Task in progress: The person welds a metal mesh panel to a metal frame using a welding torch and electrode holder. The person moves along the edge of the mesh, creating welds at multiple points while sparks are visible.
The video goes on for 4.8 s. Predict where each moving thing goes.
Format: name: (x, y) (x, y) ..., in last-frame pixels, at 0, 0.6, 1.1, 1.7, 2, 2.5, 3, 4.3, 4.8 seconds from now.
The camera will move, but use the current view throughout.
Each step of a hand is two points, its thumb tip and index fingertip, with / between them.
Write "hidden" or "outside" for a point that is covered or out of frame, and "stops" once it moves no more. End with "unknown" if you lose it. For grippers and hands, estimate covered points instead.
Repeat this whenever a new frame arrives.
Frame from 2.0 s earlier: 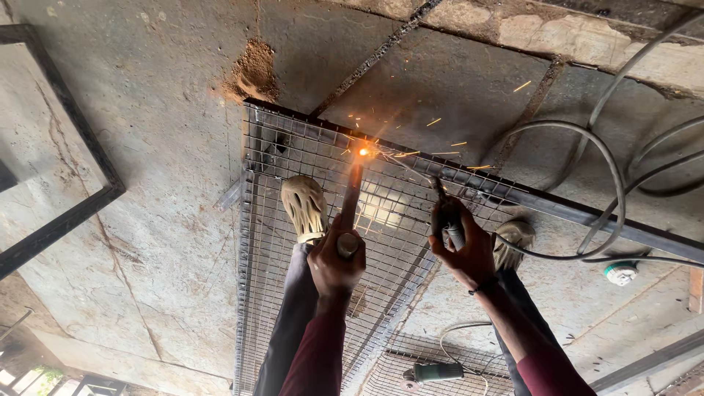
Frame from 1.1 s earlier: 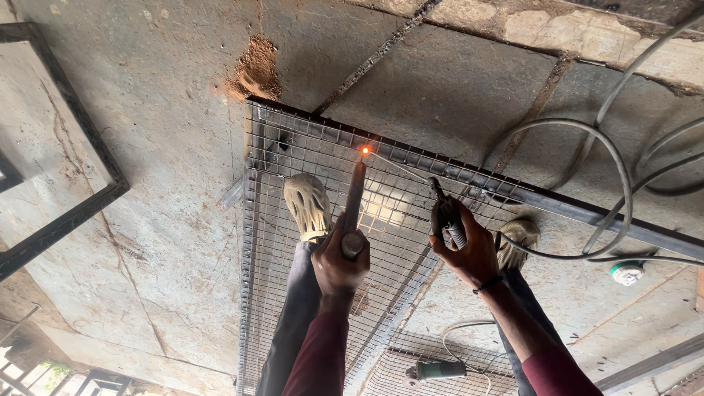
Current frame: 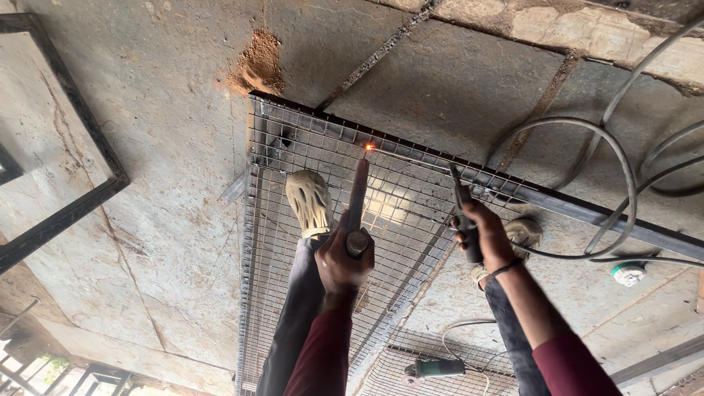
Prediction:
black electrode holder with welding rod: (468, 217) (476, 202) (450, 216) (443, 213) (448, 214) (442, 212) (451, 212) (444, 212) (450, 210)
right hand: (460, 208)/(456, 205) (464, 204)/(471, 184) (437, 246)/(461, 196) (427, 240)/(452, 189) stops

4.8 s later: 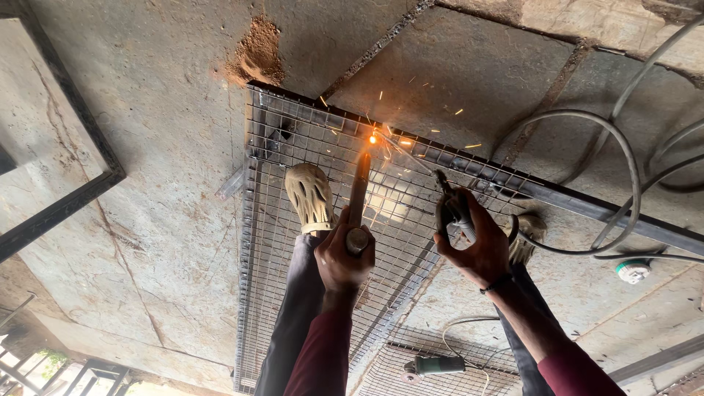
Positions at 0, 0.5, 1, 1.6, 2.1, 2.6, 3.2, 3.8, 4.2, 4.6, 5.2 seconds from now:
wooden-handled metal file: (359, 201) (357, 200) (357, 200) (356, 197) (335, 186) (325, 172) (328, 171) (328, 170) (319, 167) stops
black electrode holder with welding rod: (454, 209) (457, 206) (461, 207) (475, 216) (471, 229) (467, 230) (448, 216) (447, 217) (448, 219) (449, 219) (440, 196)
left hand: (362, 228)/(355, 221) (362, 227)/(349, 208) (361, 226)/(346, 205) (360, 224)/(346, 203) (335, 207)/(325, 195) (325, 193)/(314, 179) (331, 190)/(320, 175) (331, 190)/(316, 174) (326, 181)/(313, 173) (321, 182)/(310, 178) (322, 186)/(309, 175)
right hand: (435, 237)/(459, 190) (438, 233)/(470, 187) (440, 233)/(473, 187) (449, 241)/(487, 194) (442, 252)/(486, 211) (441, 256)/(483, 212) (426, 242)/(453, 197) (425, 244)/(457, 197) (426, 245)/(458, 199) (430, 245)/(459, 198) (422, 226)/(447, 177)

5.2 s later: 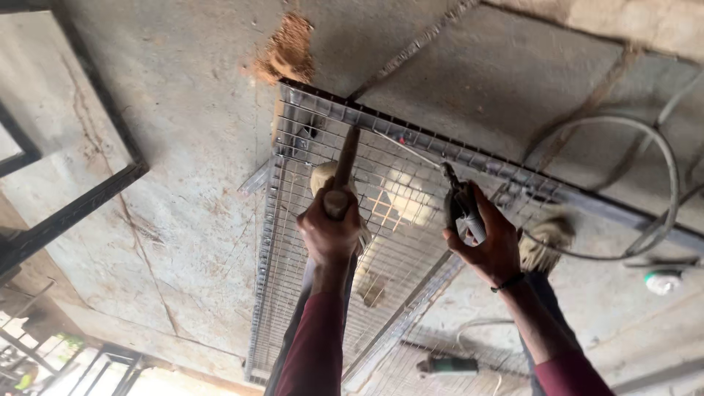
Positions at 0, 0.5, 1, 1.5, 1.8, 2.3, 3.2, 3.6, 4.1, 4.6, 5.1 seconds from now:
black electrode holder with welding rod: (462, 206) (457, 193) (454, 187) (464, 181) (467, 180) (456, 185) (455, 186) (455, 181) (463, 184) stops
right hand: (443, 235)/(470, 187) (442, 218)/(466, 169) (439, 213)/(460, 164) (461, 194)/(464, 172) (452, 205)/(468, 164) (443, 207)/(459, 166) (440, 209)/(456, 166) (441, 203)/(459, 162) (449, 209)/(464, 168) stops

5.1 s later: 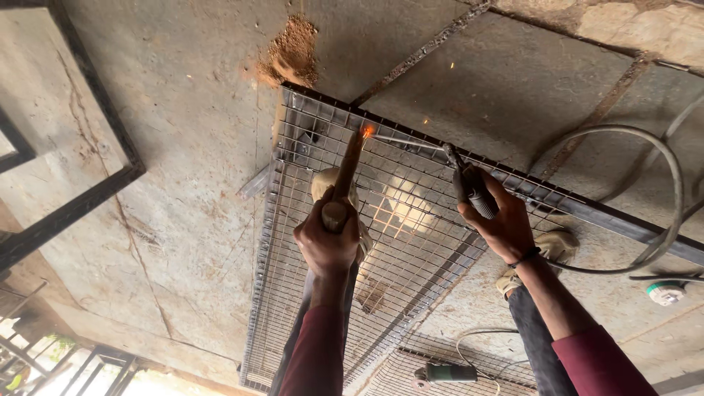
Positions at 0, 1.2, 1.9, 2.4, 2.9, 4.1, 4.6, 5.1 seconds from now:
right hand: (458, 207)/(472, 170) (480, 178)/(477, 172) (452, 212)/(467, 171) (451, 203)/(466, 166) stops

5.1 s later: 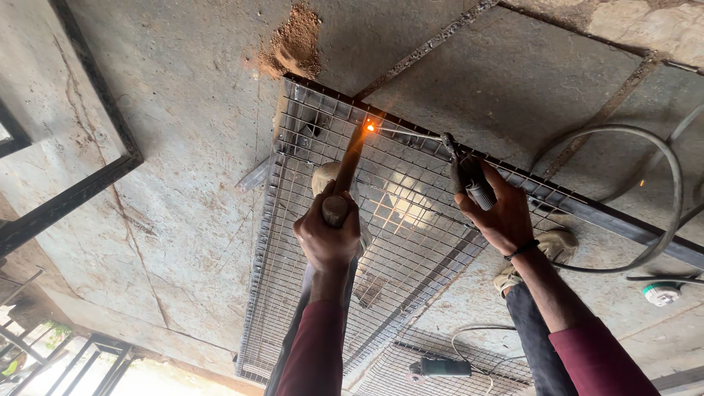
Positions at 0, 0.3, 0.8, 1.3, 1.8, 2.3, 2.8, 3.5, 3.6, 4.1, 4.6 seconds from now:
left hand: (346, 193)/(333, 179) (347, 193)/(335, 180) (351, 190)/(345, 188) (348, 191)/(339, 186) (349, 192)/(334, 176) (348, 191)/(337, 178) (347, 191)/(332, 175) stops

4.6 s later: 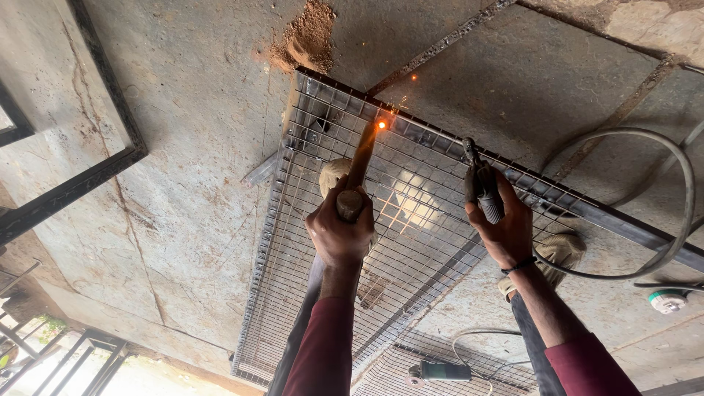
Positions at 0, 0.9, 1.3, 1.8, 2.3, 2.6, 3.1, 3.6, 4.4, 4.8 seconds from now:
black electrode holder with welding rod: (482, 185) (472, 189) (472, 188) (480, 188) (485, 187) (485, 200) (486, 222) (484, 215) (469, 209) (469, 207)
left hand: (360, 188)/(346, 174) (363, 189)/(349, 175) (363, 191)/(355, 183) (361, 189)/(347, 173) (360, 190)/(347, 175) (361, 190)/(347, 175) (352, 185)/(342, 181) (355, 180)/(349, 177) (352, 183)/(349, 191) (356, 182)/(352, 188)
right hand: (466, 207)/(486, 169) (456, 210)/(473, 173) (457, 209)/(470, 173) (465, 208)/(485, 171) (468, 211)/(490, 172) (469, 222)/(490, 185) (468, 242)/(495, 202) (464, 234)/(488, 196) (453, 231)/(477, 189) (455, 230)/(477, 187)

